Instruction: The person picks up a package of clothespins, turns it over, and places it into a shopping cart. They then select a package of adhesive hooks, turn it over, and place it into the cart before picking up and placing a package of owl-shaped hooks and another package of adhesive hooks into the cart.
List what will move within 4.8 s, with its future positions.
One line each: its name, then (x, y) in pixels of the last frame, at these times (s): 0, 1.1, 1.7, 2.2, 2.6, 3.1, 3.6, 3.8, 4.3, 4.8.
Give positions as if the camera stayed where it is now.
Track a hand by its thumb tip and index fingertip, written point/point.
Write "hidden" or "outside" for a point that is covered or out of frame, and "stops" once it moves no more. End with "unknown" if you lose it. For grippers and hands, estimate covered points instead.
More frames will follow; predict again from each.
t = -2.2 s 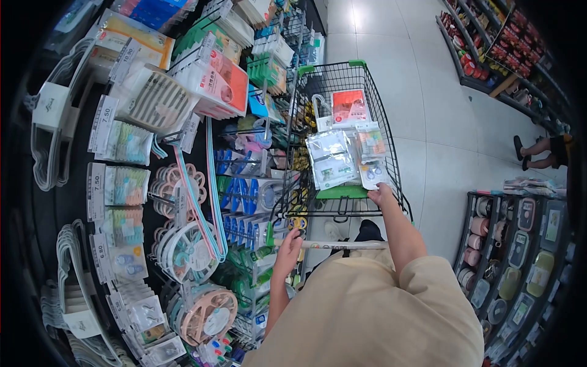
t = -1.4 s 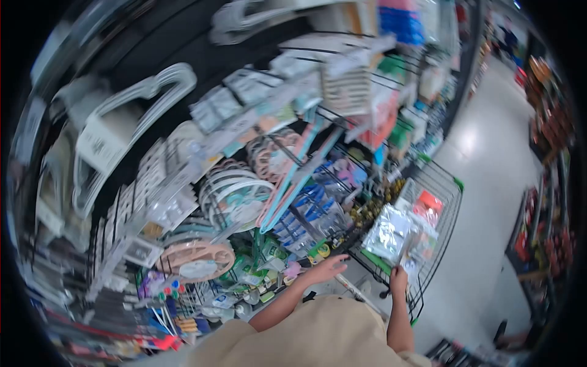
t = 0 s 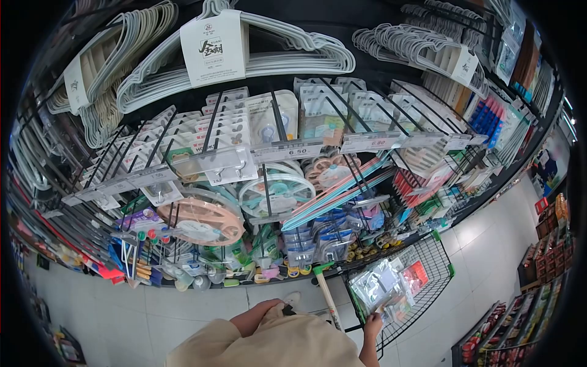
white HOOKS adhesive hook pack: (230, 166) (230, 166) (230, 166) (230, 166) (230, 166) (227, 164) (227, 174) (227, 181) (222, 196) (248, 240)
left hand: (291, 304)/(285, 310) (279, 301)/(278, 309) (276, 291)/(277, 293) (235, 254)/(240, 247) (206, 196)/(193, 179) (207, 177)/(204, 165) (203, 182)/(201, 170) (202, 190)/(200, 176) (195, 205)/(196, 188) (208, 230)/(213, 221)
right hand: (372, 314)/(372, 313) (371, 316)/(371, 315) (365, 295)/(364, 291) (291, 252)/(282, 228) (249, 173)/(262, 142) (240, 169)/(244, 155) (232, 170)/(237, 162) (233, 172)/(233, 173) (229, 183)/(233, 172) (254, 229)/(255, 217)

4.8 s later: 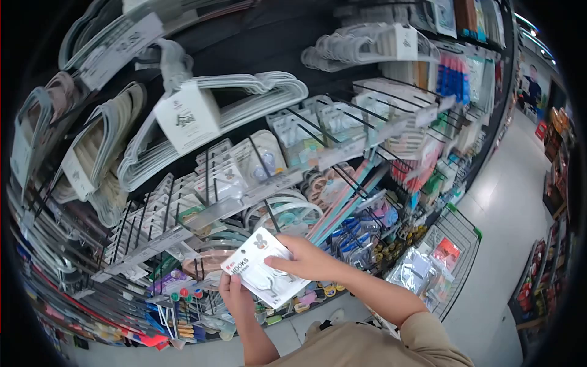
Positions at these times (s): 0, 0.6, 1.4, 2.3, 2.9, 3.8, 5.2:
white HOOKS adhesive hook pack: (266, 269) (357, 296) (432, 290) (430, 306) stops
left hand: (231, 271)/(234, 262) (342, 290)/(338, 288) (384, 293)/(386, 284) (377, 298)/(377, 288) (379, 300)/(379, 291) (369, 294)/(369, 283) (314, 301)/(314, 293)
right hand: (268, 258)/(267, 248) (369, 291)/(366, 289) (432, 299)/(432, 296) (427, 311)/(426, 309) (425, 315)/(425, 312) (418, 291)/(413, 296) (232, 191)/(237, 170)

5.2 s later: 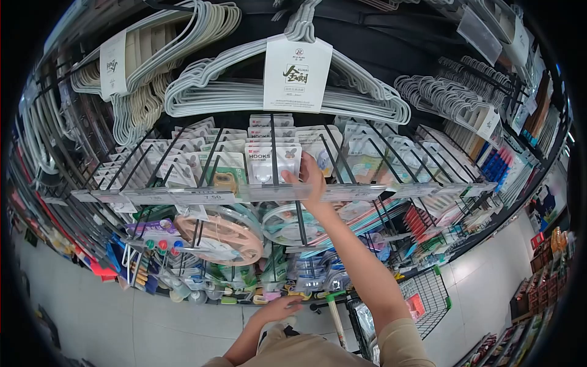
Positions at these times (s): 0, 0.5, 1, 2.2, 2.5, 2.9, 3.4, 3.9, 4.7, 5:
white HOOKS adhesive hook pack: (273, 167) (272, 170) (278, 192) (281, 238) (302, 262) (332, 284) (363, 320) (402, 335) (385, 349) (383, 348)
left hand: (301, 308)/(302, 299) (296, 305)/(297, 296) (298, 308)/(299, 299) (302, 307)/(304, 297) (302, 306)/(307, 294) (316, 304)/(315, 289) (357, 311)/(358, 304) (376, 319)/(377, 312) (360, 320)/(359, 314) (360, 322)/(360, 316)
right hand: (284, 171)/(296, 151) (280, 162)/(280, 165) (285, 173)/(283, 177) (293, 217)/(284, 218) (316, 247)/(307, 244) (365, 277)/(360, 274) (386, 326)/(375, 323) (401, 344)/(400, 340) (383, 353)/(383, 351) (379, 353)/(379, 351)

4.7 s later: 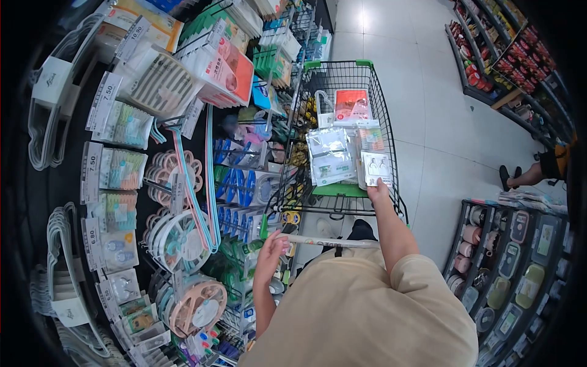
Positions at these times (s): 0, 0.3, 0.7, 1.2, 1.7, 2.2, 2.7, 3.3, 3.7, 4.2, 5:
left hand: (280, 242)/(280, 231) (283, 241)/(283, 230) (285, 241)/(284, 231) (285, 238)/(285, 227) (286, 235)/(283, 222) (293, 243)/(289, 231) (280, 249)/(280, 238) (247, 268)/(247, 259) (209, 301)/(208, 295) (184, 326)/(182, 318) (152, 314)/(150, 309)
right hand: (379, 177)/(378, 173) (378, 179)/(377, 175) (379, 183)/(378, 179) (379, 180)/(375, 176) (359, 196)/(361, 188) (356, 200)/(357, 195) (356, 200)/(357, 195) (324, 203)/(322, 198) (324, 209)/(323, 201) (322, 215)/(322, 204) (291, 240)/(285, 226)

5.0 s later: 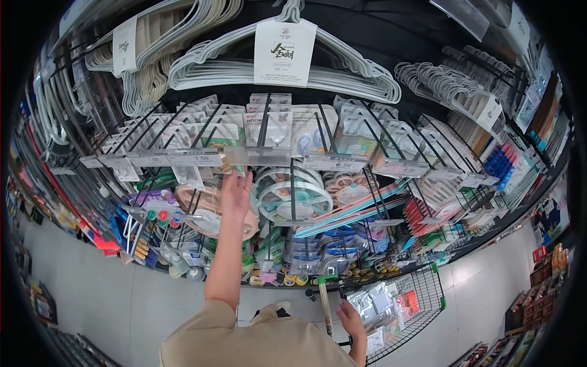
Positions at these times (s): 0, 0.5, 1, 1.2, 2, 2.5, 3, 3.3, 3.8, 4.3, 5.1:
green card with gold animal-shaped hook: (231, 158) (236, 162) (231, 163) (231, 163) (228, 162) (230, 173) (232, 174) (228, 177) (225, 178) (225, 182) (220, 187)
left hand: (232, 172)/(234, 167) (235, 174)/(240, 167) (226, 170)/(230, 161) (230, 169)/(232, 159) (216, 170)/(223, 160) (226, 178)/(230, 170) (230, 182)/(234, 176) (228, 190)/(233, 188) (229, 190)/(231, 183) (227, 195)/(230, 183) (220, 205)/(224, 192)
right hand: (338, 310)/(344, 300) (337, 312)/(343, 303) (335, 313)/(341, 305) (335, 314)/(341, 305) (334, 315)/(340, 306) (335, 317)/(340, 308) (334, 317)/(339, 309) stops

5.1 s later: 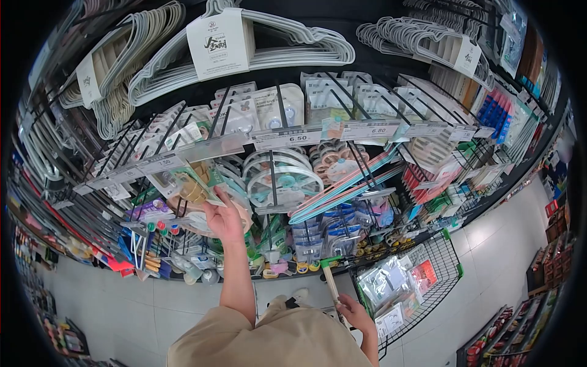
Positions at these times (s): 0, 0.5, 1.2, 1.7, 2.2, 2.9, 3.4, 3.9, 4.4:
green card with gold animal-shaped hook: (196, 186) (197, 185) (196, 196) (197, 206) (197, 203) (200, 219) (209, 234) (201, 252) (205, 258)
green card with gold owl-shaped hook: (172, 140) (172, 140) (175, 143) (182, 151) (182, 151) (178, 175) (178, 181) (174, 185) (174, 200)
left hand: (202, 204)/(202, 191) (204, 201)/(204, 187) (198, 194)/(205, 176) (201, 202)/(205, 190) (196, 197)/(198, 195) (198, 198)/(207, 186) (203, 208)/(214, 197) (201, 218)/(211, 206) (199, 226)/(209, 215)
right hand: (338, 306)/(341, 295) (249, 237)/(245, 207) (186, 173)/(186, 158) (191, 190)/(190, 183) (213, 163)/(217, 139) (192, 169)/(197, 168) (189, 178)/(197, 177) (182, 176)/(191, 181) (187, 201)/(190, 196)

